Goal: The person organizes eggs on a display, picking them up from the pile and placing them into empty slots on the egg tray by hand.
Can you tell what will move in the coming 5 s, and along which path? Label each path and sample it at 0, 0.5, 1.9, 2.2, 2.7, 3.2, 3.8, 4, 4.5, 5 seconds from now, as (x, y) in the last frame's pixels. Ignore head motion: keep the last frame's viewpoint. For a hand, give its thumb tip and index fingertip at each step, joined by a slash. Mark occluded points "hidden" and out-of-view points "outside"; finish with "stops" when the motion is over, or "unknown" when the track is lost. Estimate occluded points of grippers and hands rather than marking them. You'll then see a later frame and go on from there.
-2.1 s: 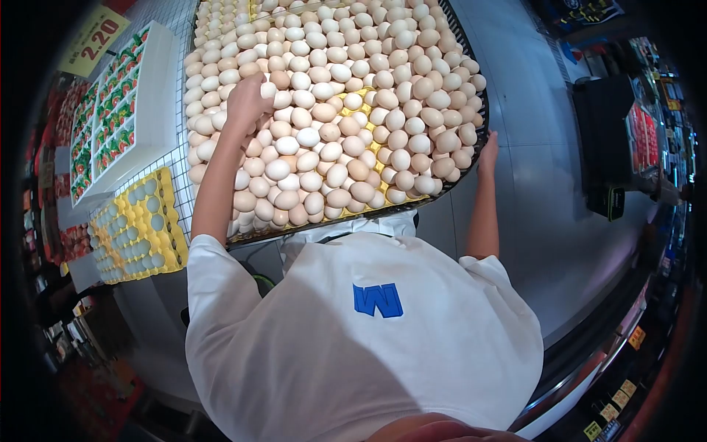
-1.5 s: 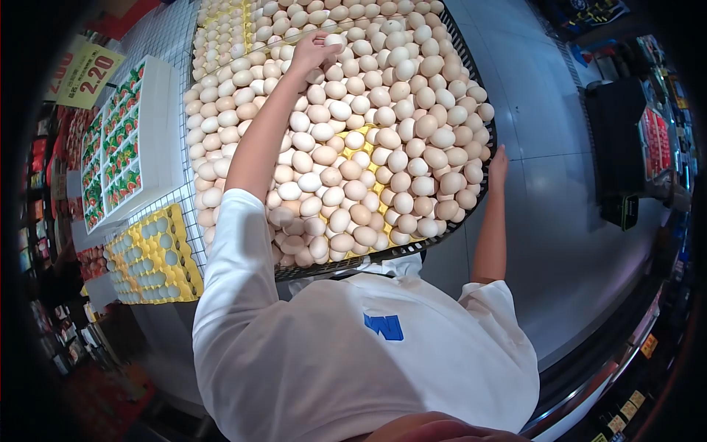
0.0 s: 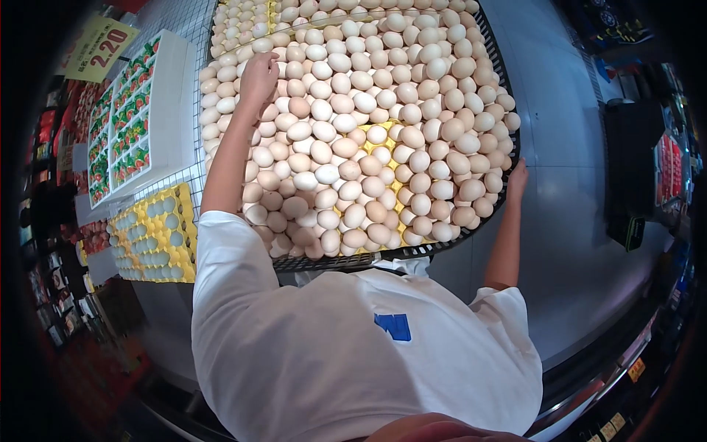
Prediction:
cream egg: hidden (239, 68) (398, 36) (403, 38) (355, 45) (355, 45) hidden hidden hidden hidden
cream egg: hidden hidden hidden hidden (262, 46) (262, 44) (350, 29) (405, 50) (412, 54) (411, 56)
left hand: (276, 63)/(277, 56) (243, 71)/(243, 64) (405, 40)/(391, 32) (412, 44)/(397, 33) (347, 46)/(345, 41) (260, 52)/(263, 40) (356, 34)/(345, 25) (413, 56)/(404, 43) (420, 58)/(409, 46) (311, 60)/(309, 51)

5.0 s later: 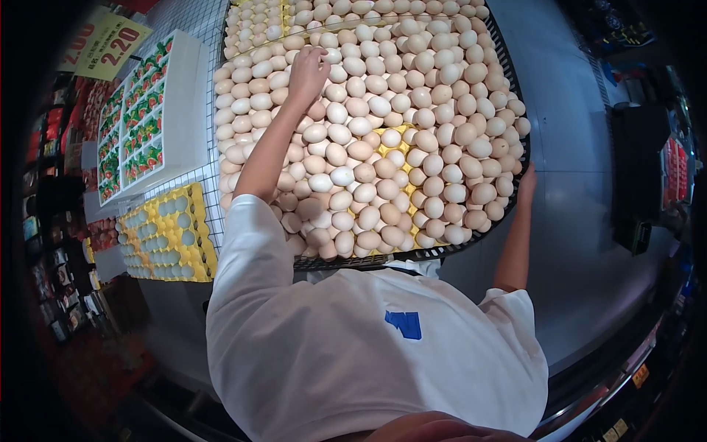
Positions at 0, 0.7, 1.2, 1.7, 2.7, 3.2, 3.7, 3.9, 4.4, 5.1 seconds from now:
pale beige egg: hidden (288, 65) (430, 76) stops
light brown egg: hidden hidden hidden hidden (286, 89) (315, 77) (459, 90) (464, 94) (455, 96) (455, 96)
left hand: (326, 63)/(324, 54) (293, 72)/(288, 58) (437, 83)/(430, 69) (441, 89)/(431, 70) (289, 96)/(288, 88) (321, 85)/(319, 67) (464, 98)/(461, 78) (470, 102)/(466, 82) (447, 97)/(445, 83) (277, 101)/(276, 95)

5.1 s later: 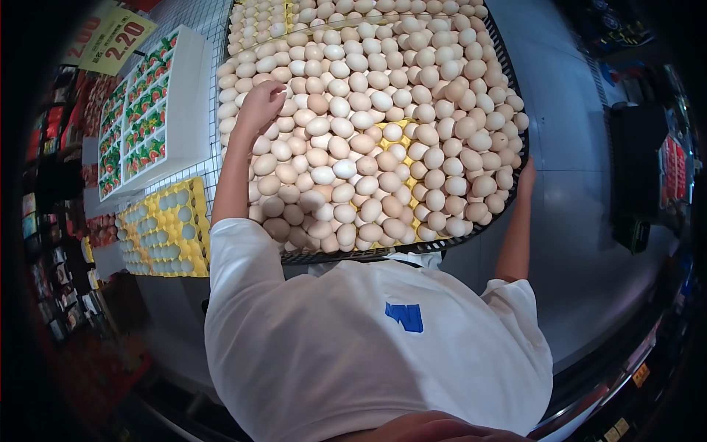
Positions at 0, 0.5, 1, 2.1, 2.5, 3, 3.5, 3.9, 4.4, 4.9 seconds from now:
beige egg: (277, 95) (313, 86) (432, 89) stops
cream egg: hidden hidden hidden hidden hidden (321, 124) (421, 108) (442, 114) stops
left hand: (281, 94)/(280, 89) (319, 95)/(318, 79) (440, 101)/(432, 82) (440, 96)/(436, 80) (354, 105)/(354, 99) (320, 131)/(323, 115) (424, 118)/(419, 100) (446, 123)/(440, 104) (385, 137)/(382, 124) (258, 146)/(260, 135)

